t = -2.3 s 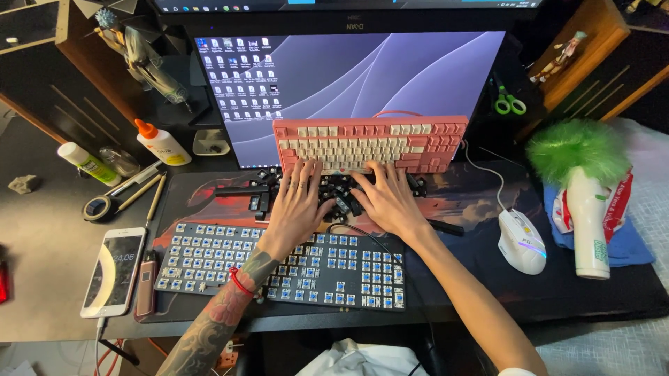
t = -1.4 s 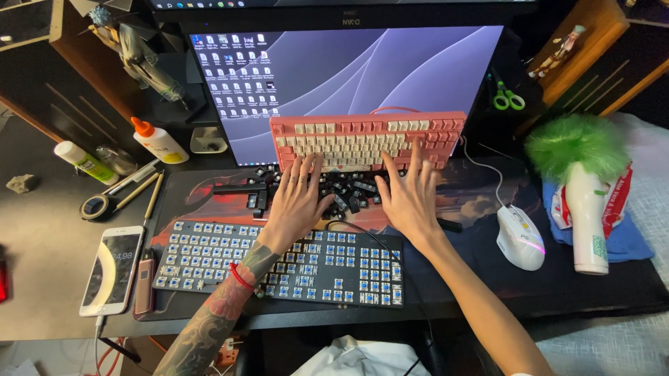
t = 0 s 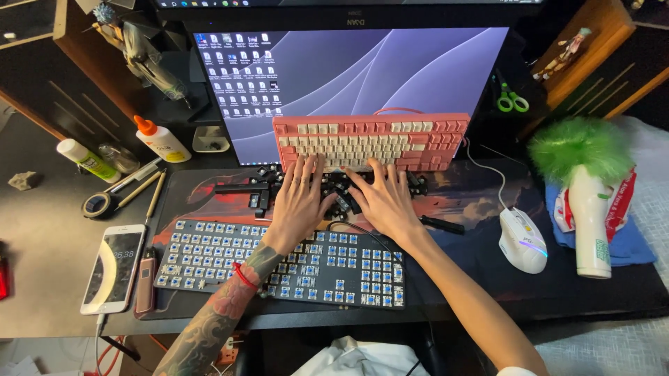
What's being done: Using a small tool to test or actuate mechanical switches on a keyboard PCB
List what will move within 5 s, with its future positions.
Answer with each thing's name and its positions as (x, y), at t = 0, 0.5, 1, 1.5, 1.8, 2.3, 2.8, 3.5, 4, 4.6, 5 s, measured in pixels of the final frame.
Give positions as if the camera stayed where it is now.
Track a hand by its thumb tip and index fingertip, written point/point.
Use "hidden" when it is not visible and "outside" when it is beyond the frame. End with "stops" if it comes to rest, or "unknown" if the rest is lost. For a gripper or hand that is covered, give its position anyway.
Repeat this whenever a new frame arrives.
black-handled screwdriver: (433, 222) (433, 222) (433, 222) (433, 222) (433, 222) (413, 226) (286, 245) (218, 244) (302, 226) (324, 205) (329, 205)
metal tweezers: hidden hidden hidden hidden hidden (268, 228) (268, 228) (263, 229) (269, 227) (260, 252) (245, 290)
left hand: (340, 194)/(323, 158) (341, 197)/(323, 161) (339, 200)/(329, 160) (337, 233)/(331, 192) (326, 251)/(321, 210) (251, 235)/(251, 228) (268, 212)/(270, 214) (279, 223)/(275, 222) (272, 224)/(275, 220) (249, 288)/(261, 263) (271, 307)/(238, 301)
right hand: (350, 189)/(349, 174) (349, 186)/(349, 166) (352, 181)/(348, 154) (399, 190)/(403, 163) (397, 192)/(402, 162) (436, 235)/(446, 223) (393, 223)/(393, 209) (363, 208)/(359, 202) (369, 205)/(361, 203) (371, 210)/(365, 208) (371, 211)/(365, 211)

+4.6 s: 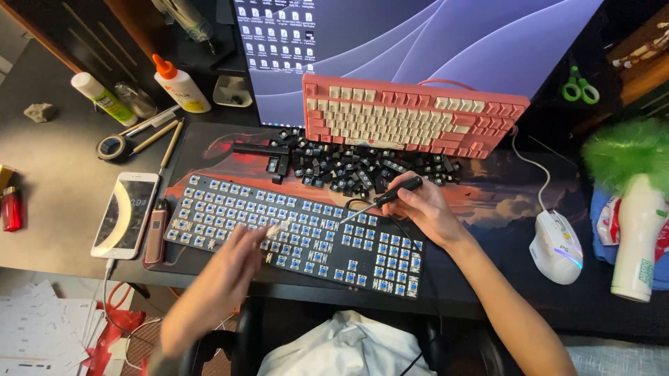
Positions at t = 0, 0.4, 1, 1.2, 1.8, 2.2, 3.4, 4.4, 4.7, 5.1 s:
black-handled screwdriver: (382, 201) (391, 202) (376, 213) (321, 231) (265, 260) (255, 255) hidden hidden hidden hidden
metal tweezers: (276, 229) (255, 263) (241, 248) (259, 270) (269, 275) (268, 276) hidden hidden hidden hidden
black keyboard with exposed blue switches: (295, 236) (296, 236) (299, 228) (288, 224) stops
left hand: (258, 256)/(273, 232) (278, 276)/(245, 266) (265, 267)/(256, 241) (261, 276)/(260, 255) (277, 284)/(276, 267) (277, 287)/(277, 267) (264, 315)/(278, 277) (268, 303)/(278, 281) (269, 304)/(277, 283) (272, 302)/(278, 275)
right hand: (398, 193)/(391, 189) (398, 194)/(391, 193) (404, 191)/(394, 191) (398, 194)/(390, 191) (320, 235)/(323, 231) (312, 236)/(317, 232) (272, 283)/(300, 246) (310, 252)/(303, 249) (308, 261)/(313, 275) (314, 248)/(309, 253)

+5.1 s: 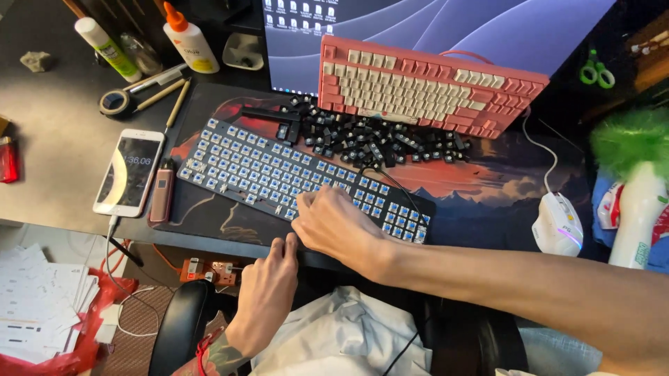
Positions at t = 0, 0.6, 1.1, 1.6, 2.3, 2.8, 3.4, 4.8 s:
left hand: (282, 265)/(289, 238) (283, 264)/(288, 241) (280, 263)/(287, 245) (277, 262)/(286, 246) (279, 259)/(285, 243) (274, 263)/(286, 240) (272, 270)/(282, 265) (279, 258)/(286, 236)
right hand: (329, 212)/(323, 217) (314, 223)/(329, 220) (318, 222)/(325, 216) (317, 223)/(322, 218) (305, 229)/(314, 231) (316, 207)/(323, 213) (308, 230)/(310, 238) (313, 232)/(323, 236)

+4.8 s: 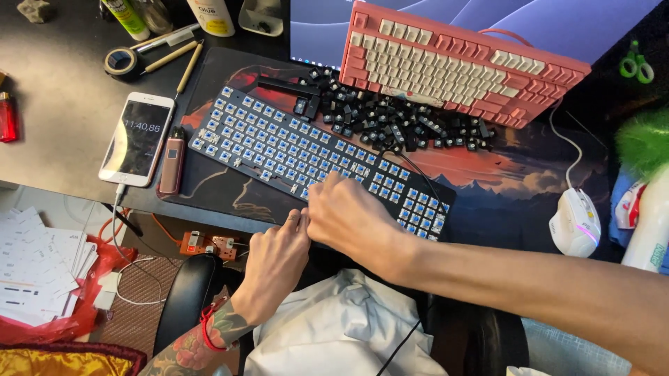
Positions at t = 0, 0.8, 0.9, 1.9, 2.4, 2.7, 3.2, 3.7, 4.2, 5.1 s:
right hand: (331, 214)/(341, 218) (337, 213)/(343, 210) (337, 208)/(335, 205) (346, 193)/(343, 187) (359, 201)/(351, 194) (349, 200)/(352, 207) (337, 210)/(349, 205) (346, 202)/(349, 204) (327, 201)/(328, 181) (344, 193)/(341, 191)

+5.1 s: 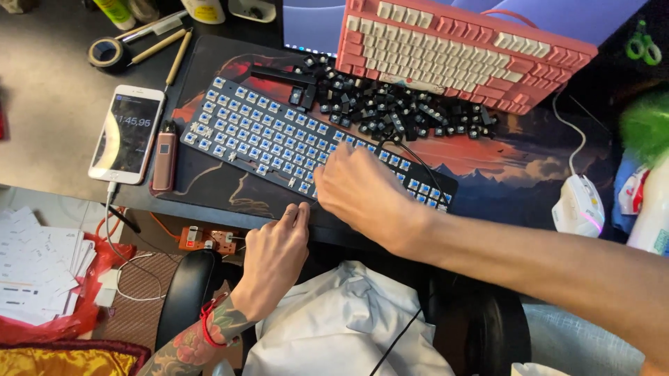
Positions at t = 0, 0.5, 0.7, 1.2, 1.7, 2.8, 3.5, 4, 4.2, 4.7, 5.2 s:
left hand: (288, 235)/(299, 216) (290, 235)/(300, 210) (289, 238)/(300, 205) stops
right hand: (343, 187)/(340, 185) (351, 195)/(337, 193) (352, 195)/(347, 202) (341, 212)/(340, 198) (347, 214)/(341, 199) (333, 203)/(328, 196) (344, 194)/(337, 187) (333, 196)/(332, 191) (348, 192)/(351, 190) (353, 198)/(318, 178) (341, 193)/(321, 175)

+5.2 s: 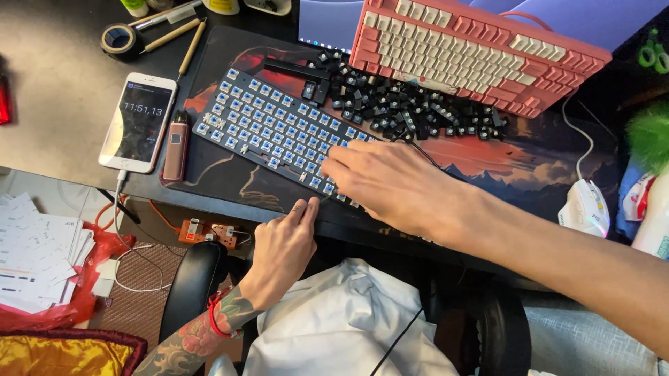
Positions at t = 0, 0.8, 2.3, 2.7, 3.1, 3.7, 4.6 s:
right hand: (356, 187)/(336, 168) (364, 184)/(308, 161) (330, 197)/(342, 163) (344, 195)/(349, 169) (341, 192)/(320, 148) (349, 195)/(308, 160) (356, 170)/(360, 168)

